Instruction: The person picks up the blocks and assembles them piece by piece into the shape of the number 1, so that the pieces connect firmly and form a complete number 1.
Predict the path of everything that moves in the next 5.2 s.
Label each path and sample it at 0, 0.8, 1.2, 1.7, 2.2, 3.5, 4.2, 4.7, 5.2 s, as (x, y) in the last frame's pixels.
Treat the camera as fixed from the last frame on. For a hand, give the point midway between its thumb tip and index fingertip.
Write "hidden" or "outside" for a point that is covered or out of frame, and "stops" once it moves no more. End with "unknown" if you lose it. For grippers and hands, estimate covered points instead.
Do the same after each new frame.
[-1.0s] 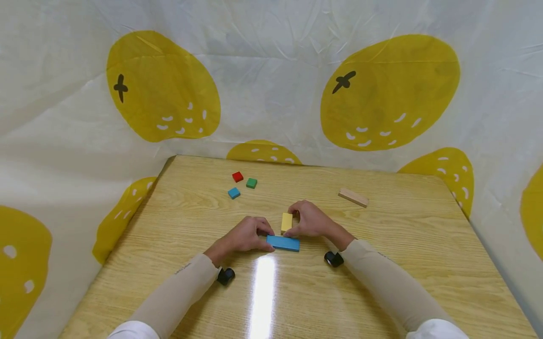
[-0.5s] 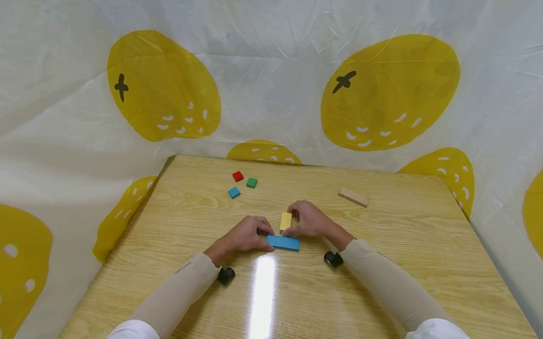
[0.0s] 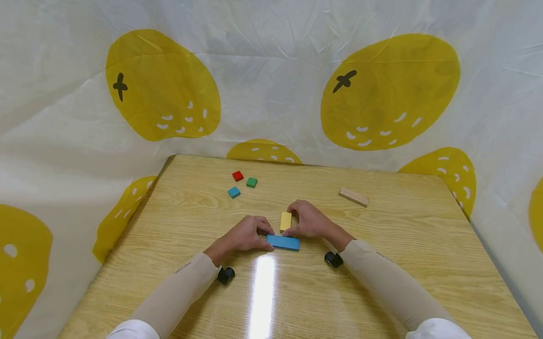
right hand: (290, 225) (290, 222) (290, 223) (290, 225) (290, 226) (290, 228) (298, 219) (316, 208) (341, 201)

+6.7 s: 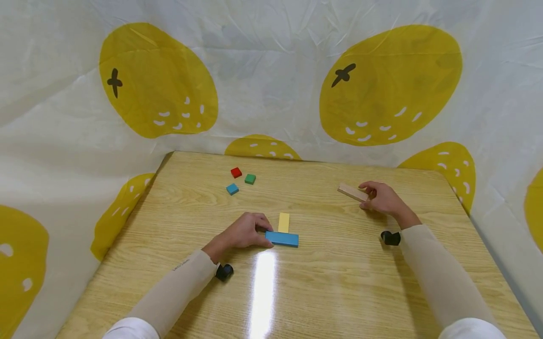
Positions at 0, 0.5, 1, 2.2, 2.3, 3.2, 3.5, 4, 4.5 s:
long plain wooden block: (353, 192) (348, 197) (345, 196) (344, 198) (344, 198) (333, 196) (329, 197) (323, 197) (316, 196)
right hand: (366, 197) (358, 200) (351, 196) (348, 198) (347, 198) (338, 197) (334, 197) (328, 197) (320, 197)

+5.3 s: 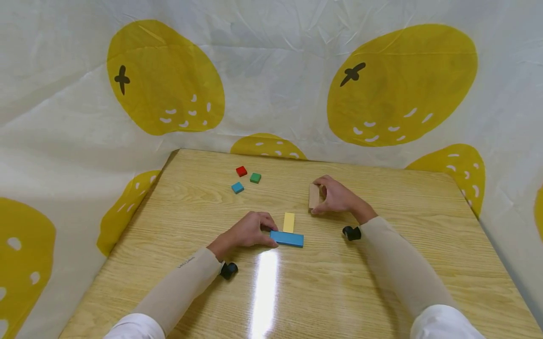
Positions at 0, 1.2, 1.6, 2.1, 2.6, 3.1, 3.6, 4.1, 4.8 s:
long plain wooden block: (314, 197) (306, 197) (303, 197) (301, 197) (298, 197) (295, 197) stops
right hand: (318, 197) (309, 197) (306, 197) (304, 197) (301, 197) (298, 197) stops

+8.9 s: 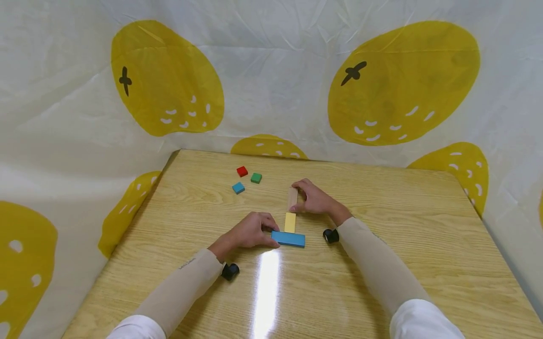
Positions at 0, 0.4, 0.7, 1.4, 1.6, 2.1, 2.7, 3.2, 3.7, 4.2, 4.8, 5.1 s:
right hand: (296, 198) (297, 196) (298, 196) (302, 196) (303, 197) (304, 198) (302, 198) (300, 196) (294, 191) (289, 187) (277, 179) (270, 177)

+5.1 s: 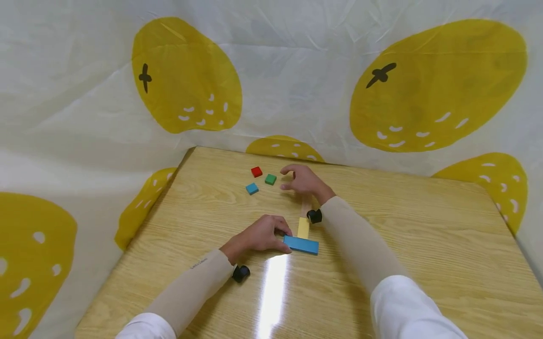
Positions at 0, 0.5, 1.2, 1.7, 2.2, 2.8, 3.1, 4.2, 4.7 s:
small green square block: (271, 179) (271, 179) (270, 179) (272, 177) (279, 173) (293, 171) (297, 172) (309, 176) (311, 178)
right hand: (285, 180) (279, 178) (274, 180) (276, 179) (284, 174) (298, 173) (301, 174) (314, 177) (317, 180)

